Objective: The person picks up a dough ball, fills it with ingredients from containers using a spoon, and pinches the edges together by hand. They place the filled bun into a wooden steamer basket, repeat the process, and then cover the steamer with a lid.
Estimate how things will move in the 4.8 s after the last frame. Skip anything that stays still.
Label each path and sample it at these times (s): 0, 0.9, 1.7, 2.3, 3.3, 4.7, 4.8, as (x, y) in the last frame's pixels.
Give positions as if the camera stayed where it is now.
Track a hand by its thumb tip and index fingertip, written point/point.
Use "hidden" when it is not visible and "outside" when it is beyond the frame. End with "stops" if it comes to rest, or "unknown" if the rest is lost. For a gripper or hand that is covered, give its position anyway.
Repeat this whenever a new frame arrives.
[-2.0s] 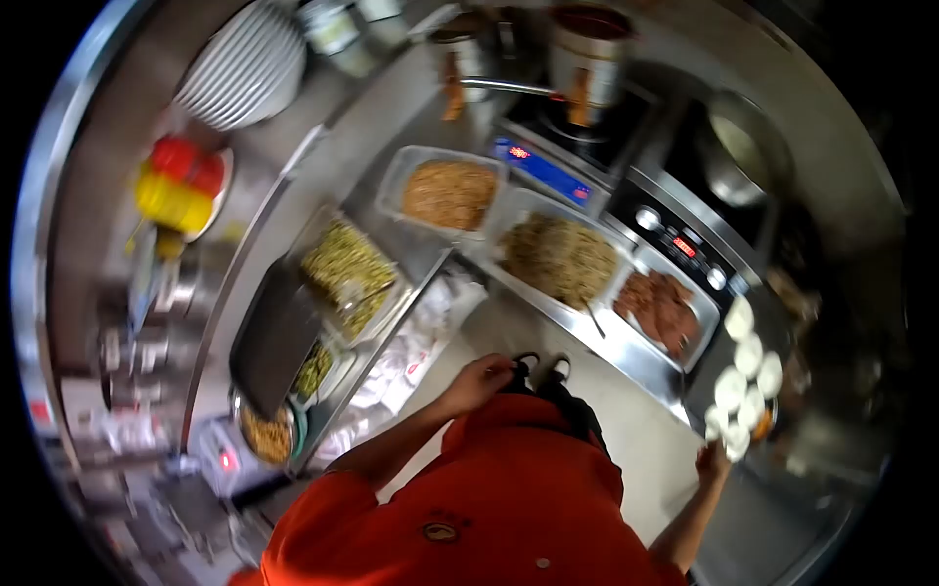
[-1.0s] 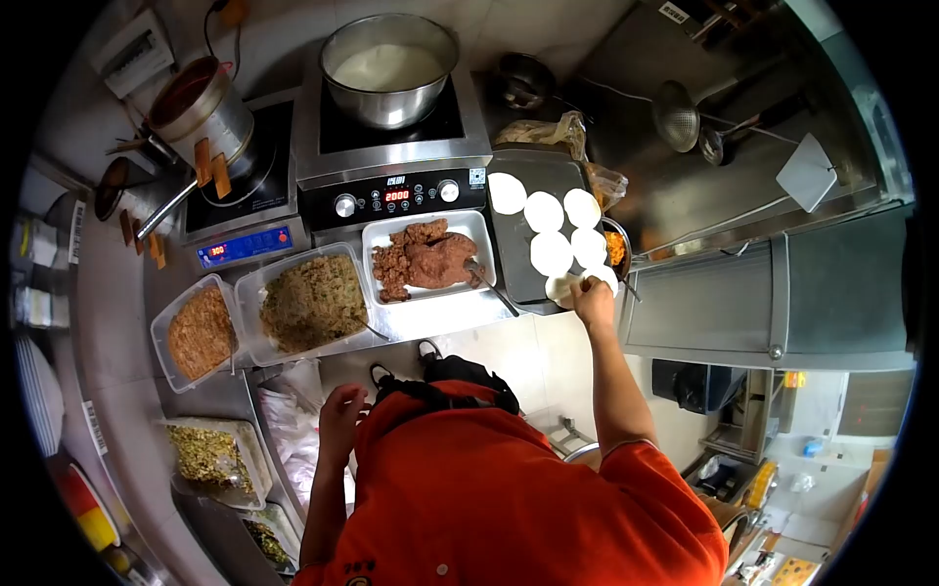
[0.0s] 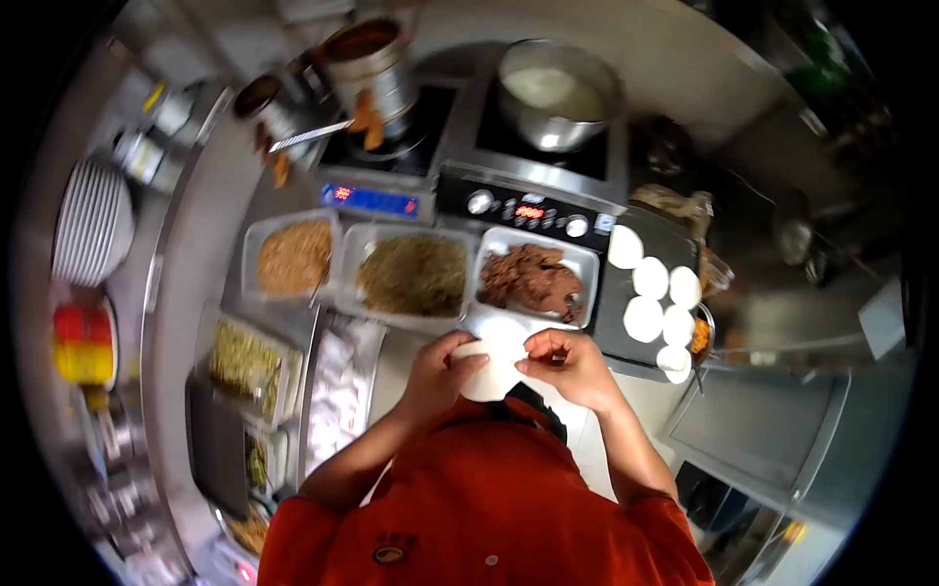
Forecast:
round white dough wrapper / bun: (489, 366) (273, 458) (238, 458) (232, 447) (225, 397) (215, 408) (217, 409)
metal spoon: (263, 382) (263, 382) (262, 384) (261, 385) (204, 386) (217, 401) (219, 402)
left hand: (485, 357)/(484, 349) (248, 445)/(261, 432) (228, 458)/(224, 437) (219, 455)/(218, 433) (209, 402)/(202, 386) (198, 414)/(194, 396) (200, 416)/(195, 399)
right hand: (520, 363)/(527, 352) (248, 400)/(247, 392) (230, 371)/(230, 369) (258, 376)/(261, 376) (210, 380)/(203, 377) (218, 385)/(223, 395) (217, 383)/(222, 394)

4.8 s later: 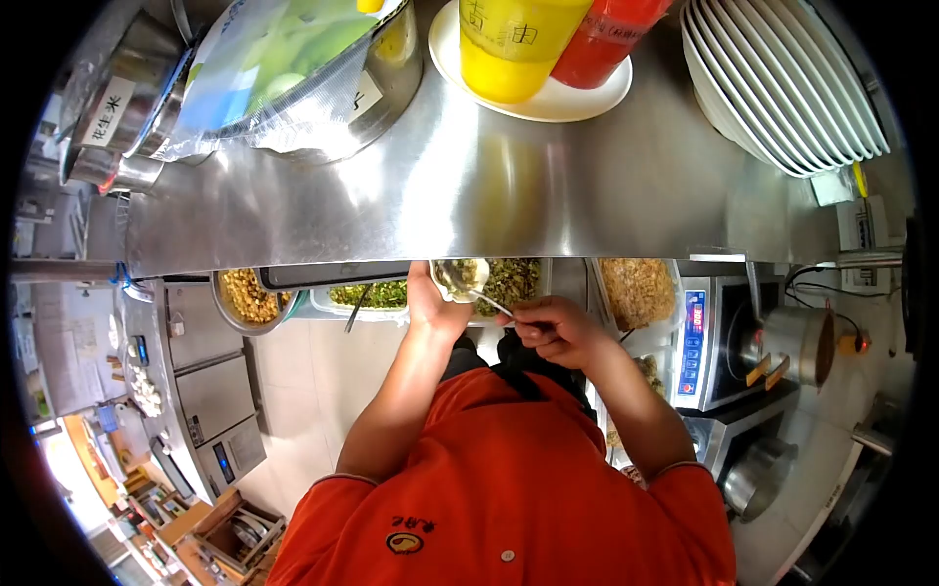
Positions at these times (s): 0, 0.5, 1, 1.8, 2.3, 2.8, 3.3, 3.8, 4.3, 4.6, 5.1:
round white dough wrapper / bun: (459, 278) (416, 284) (431, 285) (466, 279) (458, 280) (457, 282) (460, 278) (460, 280) (442, 282) (432, 314) (443, 346)
metal spoon: (481, 296) (503, 287) (520, 280) (484, 306) (472, 306) (481, 297) (480, 298) (482, 301) (524, 278) (512, 285) (481, 302)
left hand: (430, 246)/(454, 229) (393, 272)/(415, 252) (403, 266)/(427, 251) (435, 243)/(462, 232) (432, 246)/(457, 236) (431, 242)/(461, 234) (434, 246)/(460, 227) (436, 248)/(464, 234) (418, 264)/(441, 247) (407, 293)/(434, 275) (417, 314)/(440, 307)
right hand: (521, 304)/(506, 314) (488, 283)/(488, 286) (533, 285)/(529, 292) (515, 326)/(505, 332) (517, 324)/(506, 337) (522, 312)/(510, 322) (523, 310)/(511, 322) (527, 317)/(515, 330) (532, 278)/(526, 286) (478, 297)/(485, 286) (469, 330)/(473, 322)

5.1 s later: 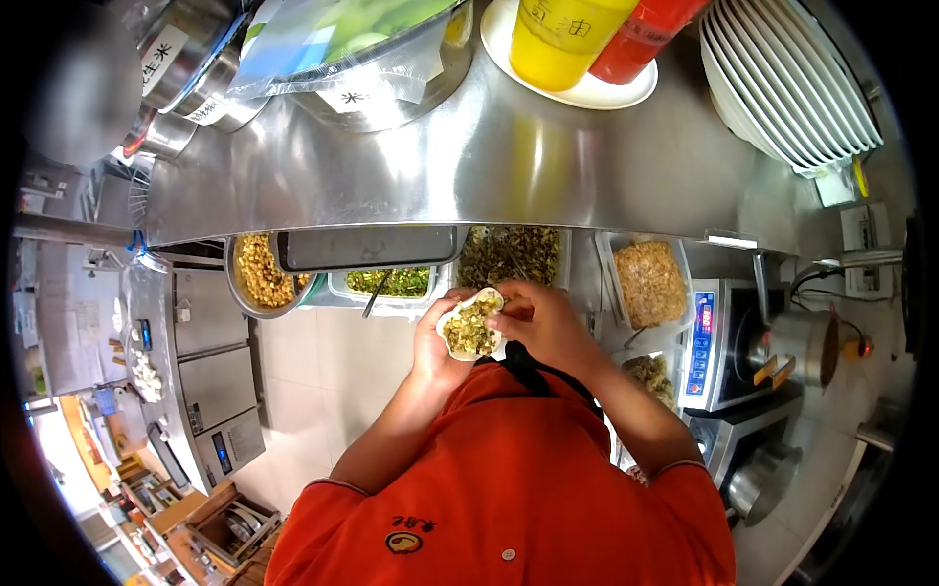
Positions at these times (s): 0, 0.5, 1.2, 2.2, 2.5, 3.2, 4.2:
round white dough wrapper / bun: (471, 325) (469, 349) (464, 352) (454, 346) (454, 341) (459, 336) (452, 350)
left hand: (444, 294)/(468, 287) (461, 308)/(480, 312) (455, 308)/(479, 317) (447, 305)/(466, 319) (444, 306)/(468, 307) (443, 315)/(462, 300) (418, 303)/(459, 321)
right hand: (499, 308)/(503, 301) (491, 338)/(491, 325) (489, 335)/(492, 328) (476, 340)/(478, 333) (472, 335)/(475, 332) (482, 332)/(485, 323) (471, 347)/(472, 340)

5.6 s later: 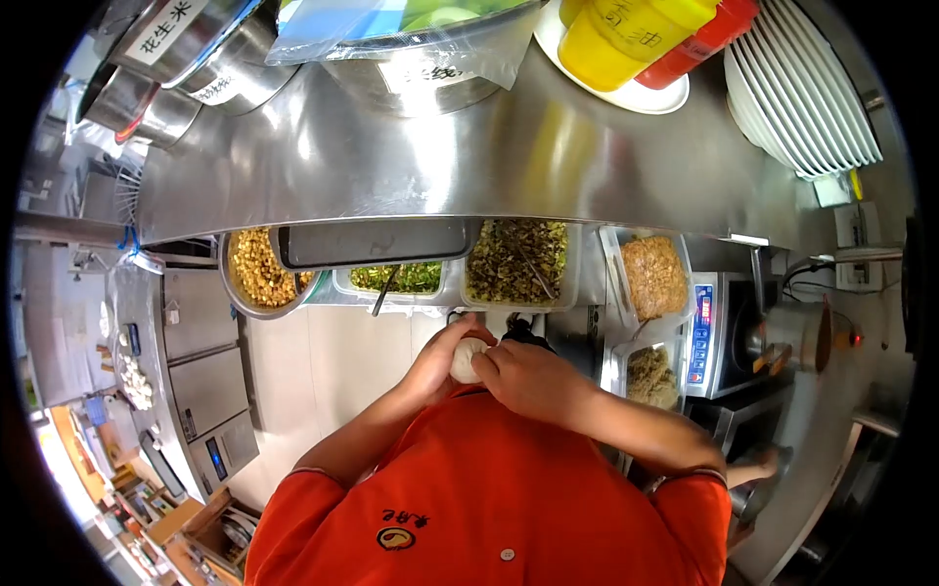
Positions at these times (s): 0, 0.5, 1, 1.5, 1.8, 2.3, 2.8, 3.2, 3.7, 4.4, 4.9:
round white dough wrapper / bun: (469, 359) (472, 355) (495, 319) (518, 328) (542, 394) (547, 530) (540, 567) outside outside outside outside
left hand: (468, 313)/(487, 333) (480, 313)/(493, 333) (507, 287)/(520, 304) (539, 286)/(555, 325) (579, 356)/(581, 405) (587, 519)/(566, 538) (572, 567)/(546, 579) outside outside outside (589, 497)/(603, 488)
right hand: (496, 375)/(492, 360) (504, 364)/(498, 349) (529, 341)/(532, 331) (598, 386)/(609, 379) (578, 464)/(599, 453) (550, 571)/(561, 567) outside outside outside outside outside

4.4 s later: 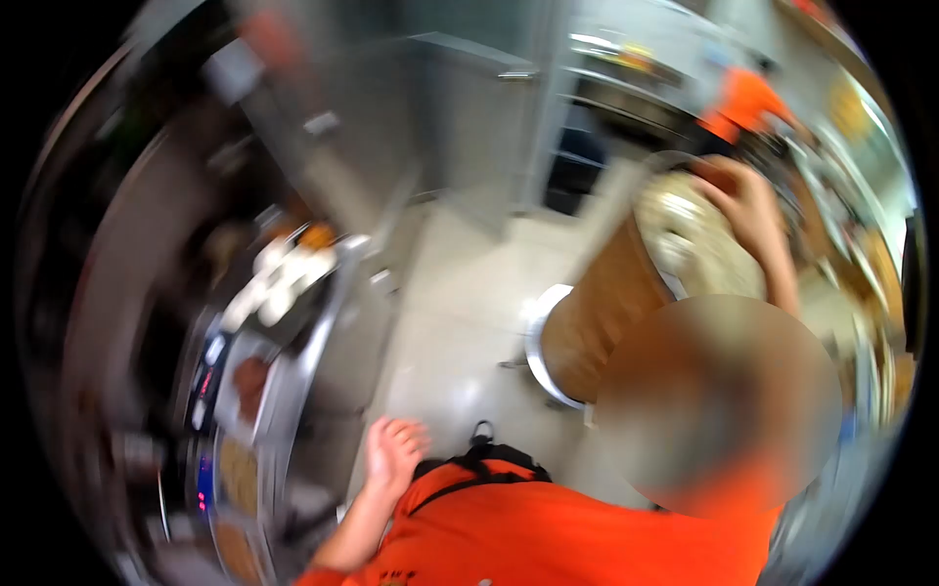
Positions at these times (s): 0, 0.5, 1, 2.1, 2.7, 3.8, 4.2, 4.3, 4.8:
dark tray with dough wrappers: (279, 290) (279, 290) (281, 285) (244, 369) outside outside outside outside outside
empty dark tray: outside outside outside outside outside outside outside outside (753, 522)
round white dough wrapper: (238, 312) (238, 312) (238, 312) (253, 427) outside outside outside outside outside
left hand: (384, 413)/(415, 422) (271, 483)/(262, 475) (223, 502)/(229, 500) (217, 514)/(221, 492) outside outside/(658, 569) (615, 564)/(622, 557) (632, 561)/(636, 555) (748, 465)/(748, 461)
right hand: (704, 181)/(704, 172) (309, 436)/(302, 422) (314, 267)/(340, 260) (234, 314)/(236, 303) (246, 580)/(246, 583) outside outside outside outside

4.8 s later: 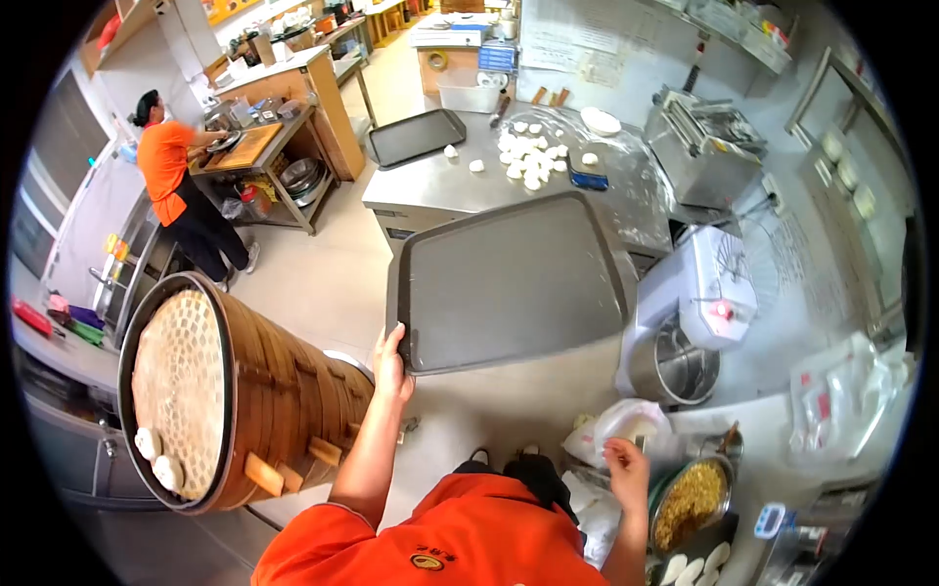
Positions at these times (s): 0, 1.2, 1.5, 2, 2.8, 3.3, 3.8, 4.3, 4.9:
empty dark tray: (509, 283) (419, 131) (429, 125) hidden hidden hidden hidden hidden hidden
round white dough wrapper: (673, 568) (673, 568) (673, 568) (673, 568) (670, 564) outside outside outside outside
left hand: (403, 323)/(403, 317) (383, 144)/(373, 146) (407, 147)/(405, 152) (644, 460)/(655, 458) (673, 572)/(687, 558) outside outside outside outside
right hand: (611, 450)/(611, 443) (550, 331)/(547, 334) (538, 364)/(534, 371) (510, 503)/(509, 503) outside outside unknown

